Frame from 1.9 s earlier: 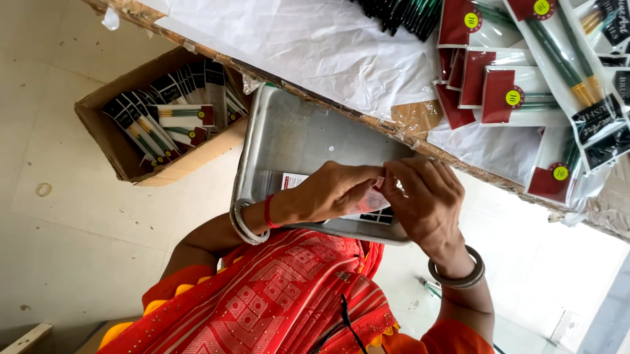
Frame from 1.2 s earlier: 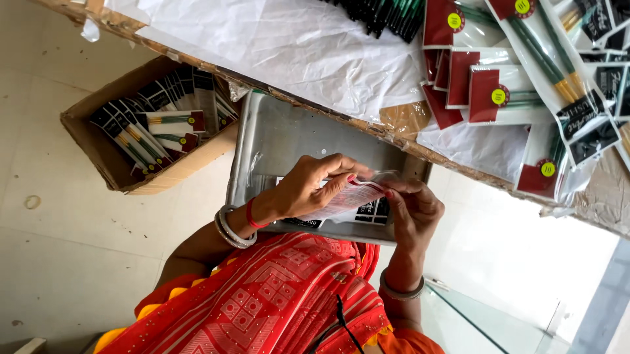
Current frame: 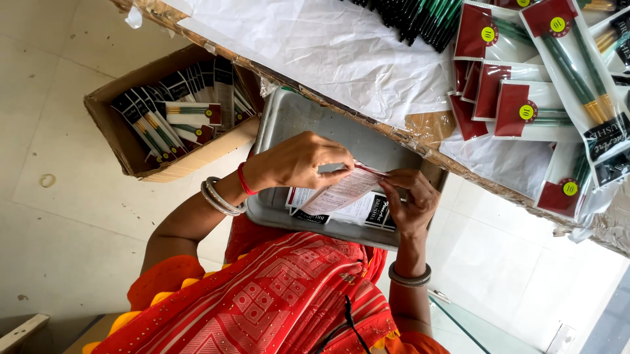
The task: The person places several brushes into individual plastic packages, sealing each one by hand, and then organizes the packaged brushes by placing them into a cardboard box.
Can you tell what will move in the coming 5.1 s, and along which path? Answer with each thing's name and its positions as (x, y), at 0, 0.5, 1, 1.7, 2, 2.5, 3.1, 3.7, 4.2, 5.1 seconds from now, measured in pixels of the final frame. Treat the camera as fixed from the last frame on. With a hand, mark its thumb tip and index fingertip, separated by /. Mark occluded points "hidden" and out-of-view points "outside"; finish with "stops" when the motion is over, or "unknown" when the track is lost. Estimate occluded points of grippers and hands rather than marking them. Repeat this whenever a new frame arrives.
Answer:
clear brush packet with maroon and black card: (340, 190) hidden hidden hidden outside outside outside outside outside hidden
clear brush packet with maroon and black card: (359, 208) (344, 198) (339, 201) (391, 186) (376, 186) (374, 194) (372, 198) (365, 187) (603, 299) outside
left hand: (339, 177)/(346, 169) (315, 181)/(320, 169) (310, 184)/(317, 179) (377, 179)/(385, 172) (377, 182)/(393, 167) (365, 188)/(381, 172) (363, 186)/(367, 177) (349, 180)/(355, 176) (444, 134)/(466, 138) (544, 69)/(552, 15)
right hand: (377, 186)/(383, 184) (453, 221)/(464, 213) (339, 209)/(342, 183) (401, 193)/(440, 170) (392, 175)/(400, 165) (493, 217)/(494, 209) (399, 199)/(402, 195) (392, 192)/(391, 185) (531, 299)/(539, 297) (549, 191)/(575, 179)

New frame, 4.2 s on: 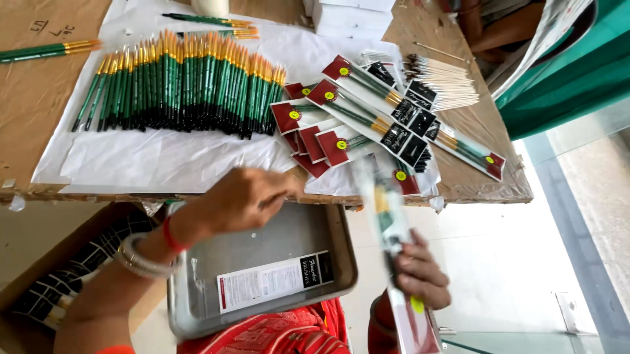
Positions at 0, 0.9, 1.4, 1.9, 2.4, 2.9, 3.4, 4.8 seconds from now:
clear brush packet with maroon and black card: (396, 251) (391, 126) (391, 126) (389, 142) (386, 130) (379, 98) (359, 122) (342, 102)
stack of packaged brushes: (359, 123) (367, 136) (359, 142) (363, 145) (364, 135) (381, 96) (375, 107) (370, 85)
left hand: (285, 197)/(297, 194) (344, 132)/(332, 103) (351, 97)/(322, 102) (358, 110)/(332, 116) (355, 148)/(338, 135) (345, 127)/(331, 78) (356, 156)/(347, 79) (346, 153)/(324, 69)
right hand: (391, 279)/(393, 274) (387, 200)/(396, 185) (390, 198)/(390, 181) (373, 167)/(365, 165) (357, 153)/(357, 147) (346, 139)/(352, 128) (372, 142)/(392, 116) (364, 132)/(371, 119)

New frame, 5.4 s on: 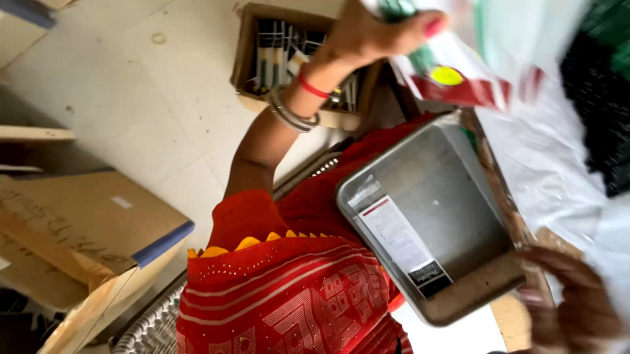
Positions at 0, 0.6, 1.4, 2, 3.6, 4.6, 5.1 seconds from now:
stack of packaged brushes: (463, 44) (338, 53) (327, 83) stops
packet of green brushes with yellow sticker: hidden hidden outside outside (376, 13) hidden hidden
packet of green brushes with yellow sticker: outside outside outside outside (361, 20) hidden hidden
left hand: (438, 26)/(431, 30) (329, 88)/(302, 60) (471, 90)/(477, 52) outside outside outside outside
right hand: (499, 275)/(506, 249) (391, 277)/(390, 253) (446, 302)/(461, 289) outside (405, 290)/(409, 270) (451, 290)/(459, 281) unknown

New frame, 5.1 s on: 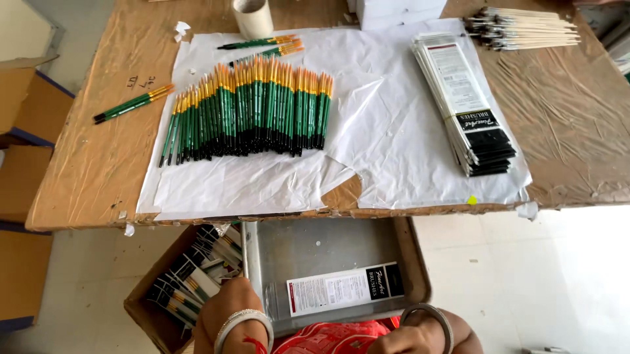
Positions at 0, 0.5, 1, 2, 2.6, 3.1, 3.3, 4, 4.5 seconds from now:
large pile of green paintbrushes: (248, 110) (248, 110) (246, 119) (245, 128) (246, 126) (245, 128) (232, 125) (216, 138) (216, 138)
small bunch of green paintbrushes: hidden hidden hidden hidden hidden hidden (310, 136) (217, 197) (224, 191)
left hand: (275, 156)/(277, 144) (183, 167)/(186, 155) (176, 111)/(172, 132) (238, 112)/(188, 102) (190, 117)/(183, 121) (146, 109)/(169, 127) (141, 106)/(168, 124) (256, 182)/(286, 164) (275, 176)/(292, 166)

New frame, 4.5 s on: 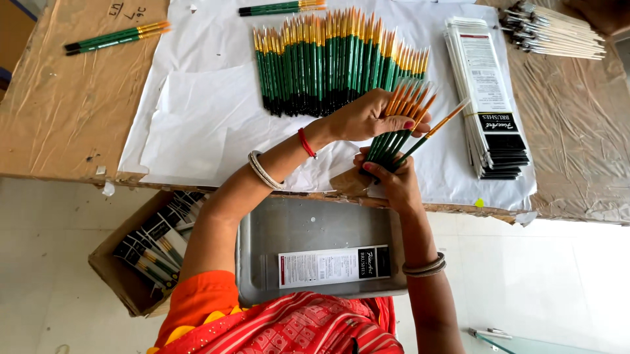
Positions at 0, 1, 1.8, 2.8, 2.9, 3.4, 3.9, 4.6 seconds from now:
small bunch of green paintbrushes: (396, 128) (381, 124) (239, 126) (120, 117) stops
small bunch of green paintbrushes: hidden (419, 136) (408, 125) (376, 138) (370, 133) (304, 134) (179, 125) (161, 130)
left hand: (412, 126)/(426, 118) (400, 111)/(411, 104) (265, 125)/(252, 123) (385, 141)/(386, 131) (379, 136)/(383, 127) (309, 126)/(310, 96) (221, 132)/(192, 105) (240, 142)/(237, 132)
right hand: (367, 162)/(364, 150) (366, 160)/(364, 145) (394, 148)/(384, 147) (348, 175)/(345, 170) (350, 175)/(347, 170) (352, 171)/(349, 161) (389, 146)/(385, 138) (395, 80)/(418, 87)

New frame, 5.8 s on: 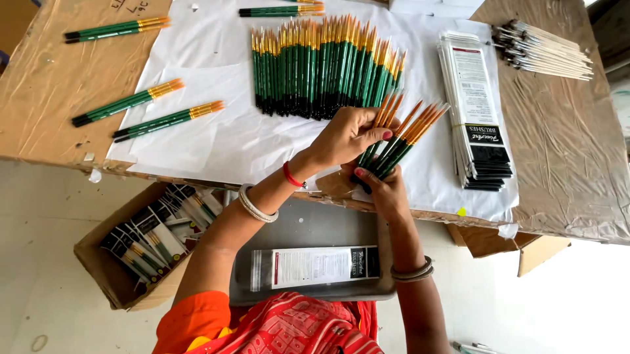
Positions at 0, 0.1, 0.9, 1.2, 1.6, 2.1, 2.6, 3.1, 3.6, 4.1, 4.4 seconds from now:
small bunch of green paintbrushes: (379, 128) (380, 127) (378, 128) (314, 113) (248, 122) (221, 134) stops
small bunch of green paintbrushes: (406, 141) (407, 140) (404, 140) (414, 147) (417, 134) (400, 140) (373, 135) (344, 139) (283, 154) (283, 159) (283, 159)
handful of green paintbrushes: hidden hidden hidden hidden hidden hidden (404, 144) (409, 146) (437, 109) (409, 96) (429, 86)
left hand: (389, 134)/(397, 124) (387, 134)/(397, 124) (382, 129)/(393, 114) (334, 117)/(344, 111) (258, 127)/(255, 113) (319, 131)/(325, 113) (381, 139)/(387, 127) (337, 148)/(345, 138) (298, 158)/(293, 134) (290, 140)/(293, 137) (282, 133)/(286, 130)
right hand: (358, 170)/(355, 163) (357, 171)/(355, 163) (356, 174)/(354, 157) (375, 158)/(370, 155) (410, 157)/(391, 152) (368, 169)/(362, 166) (354, 174)/(351, 169) (360, 167)/(357, 160) (409, 134)/(409, 125) (395, 92)/(412, 102) (419, 89)/(420, 91)

